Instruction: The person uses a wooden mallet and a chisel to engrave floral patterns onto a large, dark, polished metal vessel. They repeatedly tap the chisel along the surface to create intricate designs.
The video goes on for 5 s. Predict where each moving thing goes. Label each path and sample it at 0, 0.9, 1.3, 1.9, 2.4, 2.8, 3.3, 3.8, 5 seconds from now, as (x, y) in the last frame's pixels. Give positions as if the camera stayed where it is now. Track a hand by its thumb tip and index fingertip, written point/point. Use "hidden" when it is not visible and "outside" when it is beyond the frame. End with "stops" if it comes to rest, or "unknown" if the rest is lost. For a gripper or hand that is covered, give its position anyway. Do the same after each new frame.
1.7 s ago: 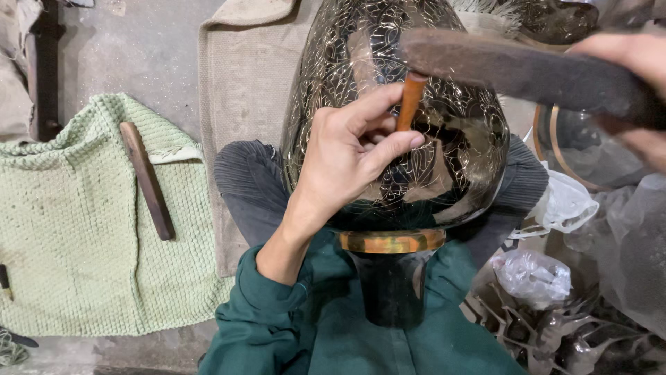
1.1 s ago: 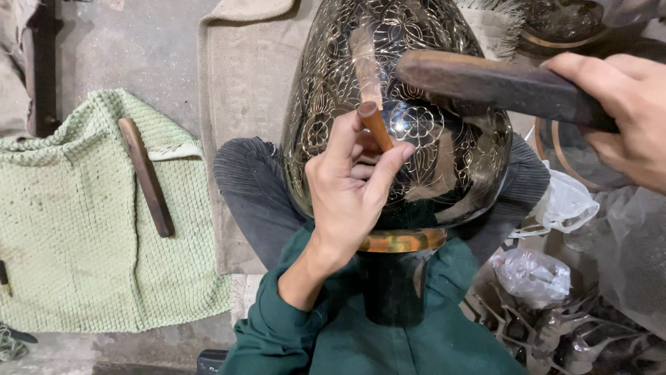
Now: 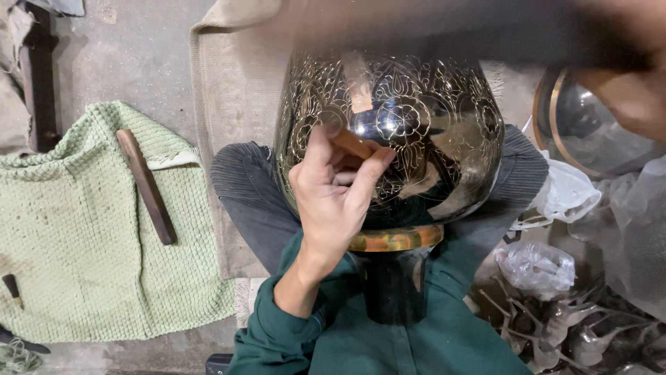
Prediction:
orange-handled chisel: (354, 144) (459, 153) (450, 147) (469, 183) (472, 184) (468, 184) (468, 192) (387, 132) (368, 151)
dark flat wooden mallet: (468, 26) (627, 128) (585, 134) (537, 213) (542, 240) (539, 219) (595, 232) (555, 184) (443, 49)
left hand: (385, 145)/(357, 115) (445, 184)/(465, 152) (445, 180)/(458, 141) (443, 207)/(477, 177) (457, 214)/(497, 189) (445, 210)/(499, 176) (439, 216)/(489, 184) (412, 152)/(402, 100) (391, 158)/(375, 152)
right hand: (549, 88)/(542, 30) (578, 189)/(597, 148) (569, 174)/(607, 128) (532, 235)/(570, 219) (518, 243)/(555, 224) (509, 234)/(541, 228) (530, 228)/(580, 217) (531, 217)/(569, 180) (545, 92)/(529, 27)

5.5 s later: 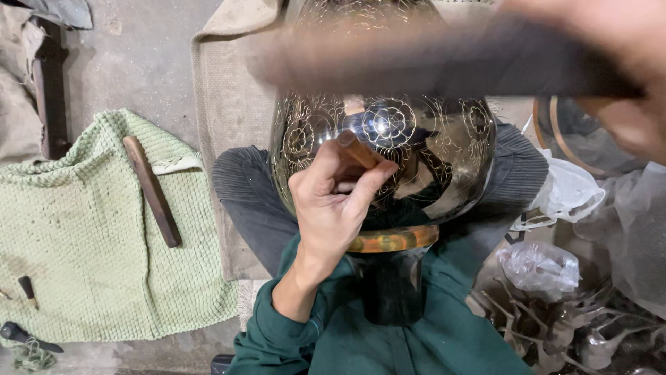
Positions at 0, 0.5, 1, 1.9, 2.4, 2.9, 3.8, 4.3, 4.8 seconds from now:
orange-handled chisel: (361, 152) (362, 151) (410, 105) (421, 101) (443, 110) (482, 148) (478, 147) (477, 172) (461, 133)
dark flat wooden mallet: (447, 60) (448, 71) (514, 106) (558, 50) (585, 89) (604, 181) (497, 192) (533, 201) (580, 139)
left hand: (384, 164)/(372, 153) (386, 163)/(370, 150) (423, 134)/(414, 78) (431, 133)/(427, 77) (440, 145)/(452, 86) (464, 179)/(499, 141) (456, 178)/(500, 139) (449, 194)/(490, 171) (450, 166)/(471, 123)
right hand: (547, 80)/(509, 34) (549, 96)/(511, 63) (563, 149)/(547, 93) (569, 121)/(555, 67) (576, 157)/(573, 103) (534, 212)/(578, 186) (496, 217)/(525, 187) (518, 208)/(560, 198) (542, 182)/(581, 143)

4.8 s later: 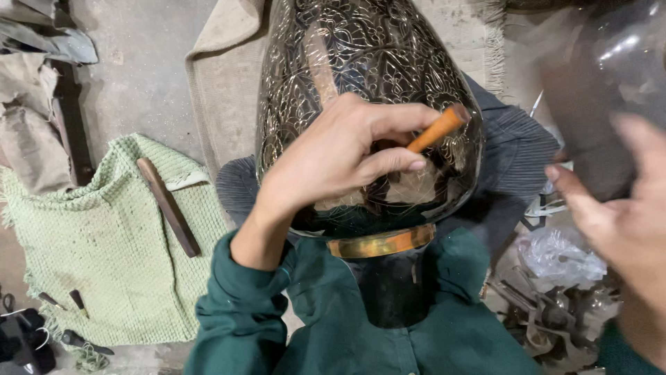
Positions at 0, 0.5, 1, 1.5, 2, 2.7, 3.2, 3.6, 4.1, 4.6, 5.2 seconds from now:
orange-handled chisel: (436, 131) (359, 135) (359, 125) (377, 117) (393, 111) (446, 131) (467, 164) (465, 165) (441, 130) (435, 136) (429, 136)
dark flat wooden mallet: (588, 120) (488, 29) (496, 72) (491, 60) (508, 68) (516, 145) (599, 199) (585, 198) (591, 98) (530, 126) (582, 106)
left hand: (428, 168)/(447, 120) (381, 152)/(361, 119) (385, 143)/(359, 105) (401, 136)/(380, 116) (409, 141)/(402, 99) (434, 167)/(463, 109) (446, 194)/(494, 157) (448, 190)/(490, 159) (436, 159)/(453, 108) (433, 165)/(448, 117) (425, 166)/(434, 121)
right hand: (548, 172)/(590, 124) (539, 131)/(536, 70) (549, 102)/(526, 36) (556, 106)/(522, 49) (569, 108)/(536, 41) (525, 193)/(543, 158) (519, 201)/(567, 188) (522, 205)/(572, 187) (558, 166)/(572, 108) (568, 164)/(575, 121) (555, 172)/(571, 110)

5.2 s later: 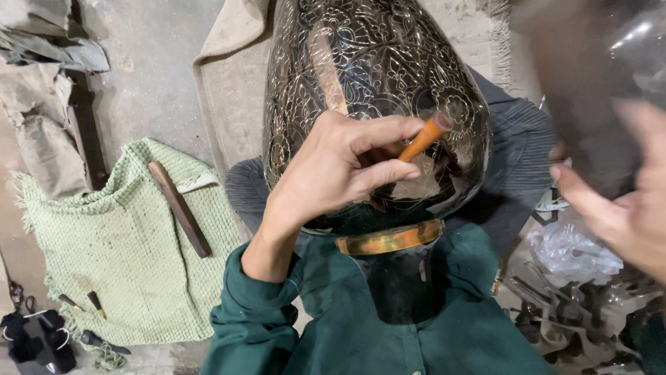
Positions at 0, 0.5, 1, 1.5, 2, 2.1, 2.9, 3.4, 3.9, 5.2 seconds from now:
orange-handled chisel: (423, 141) (428, 157) (428, 166) (422, 128) (438, 146) (435, 142) (355, 163) (386, 150) (383, 145) (451, 164)
dark flat wooden mallet: (583, 104) (530, 156) (524, 169) (505, 153) (540, 136) (600, 120) (457, 58) (582, 50) (527, 106) (626, 155)
left hand: (420, 171)/(428, 125) (419, 186)/(439, 146) (413, 196)/(436, 157) (423, 161)/(430, 102) (430, 172)/(446, 122) (425, 173)/(445, 122) (377, 166)/(350, 142) (399, 170)/(389, 130) (406, 156)/(391, 115) (437, 196)/(460, 156)
right hand: (557, 172)/(571, 109) (560, 188)/(578, 150) (552, 199)/(565, 157) (545, 208)/(549, 148) (584, 174)/(584, 128) (576, 159)/(576, 130) (591, 118)/(553, 59) (597, 122)/(562, 72) (594, 151)/(560, 83) (552, 194)/(593, 148)

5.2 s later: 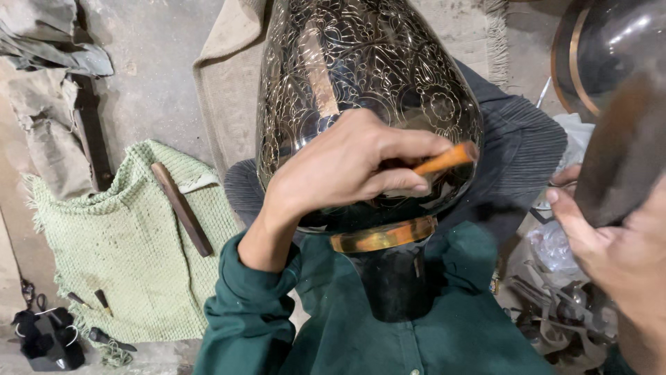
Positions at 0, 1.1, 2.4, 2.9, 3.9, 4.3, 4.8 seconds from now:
orange-handled chisel: (443, 161) (404, 134) (369, 151) (336, 169) (388, 149) (422, 162) (440, 185)
dark flat wooden mallet: (622, 151) (512, 170) (499, 84) (464, 112) (527, 103) (537, 165) (530, 199)
left hand: (430, 194)/(453, 153) (408, 167)/(414, 102) (380, 169)/(364, 130) (365, 174)/(327, 150) (396, 170)/(385, 122) (415, 191)/(435, 142) (422, 211)/(457, 173)
right hand: (549, 191)/(590, 144) (522, 210)/(535, 159) (562, 129)/(546, 79) (555, 104)/(513, 67) (605, 160)/(607, 94) (553, 193)/(600, 152) (516, 212)/(566, 188)

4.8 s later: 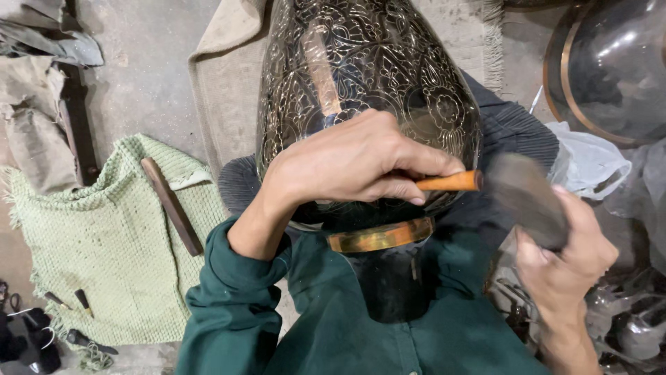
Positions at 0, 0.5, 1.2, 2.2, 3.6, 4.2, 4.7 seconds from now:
orange-handled chisel: (447, 183) (435, 151) (437, 153) (434, 170) (401, 132) (417, 142) (444, 155)
dark flat wooden mallet: (531, 201) (499, 177) (528, 159) (534, 175) (569, 61) (537, 136) (545, 159)
left hand: (429, 209)/(464, 172) (424, 178)/(445, 134) (428, 184)/(450, 136) (419, 195)/(445, 154) (411, 156)/(401, 108) (420, 166)/(420, 115) (435, 184)/(451, 134)
right hand: (517, 214)/(566, 190) (502, 210)/(530, 175) (552, 196)/(580, 167) (534, 195)/(569, 172) (565, 123)/(561, 79) (582, 158)/(585, 153) (573, 194)/(593, 143)

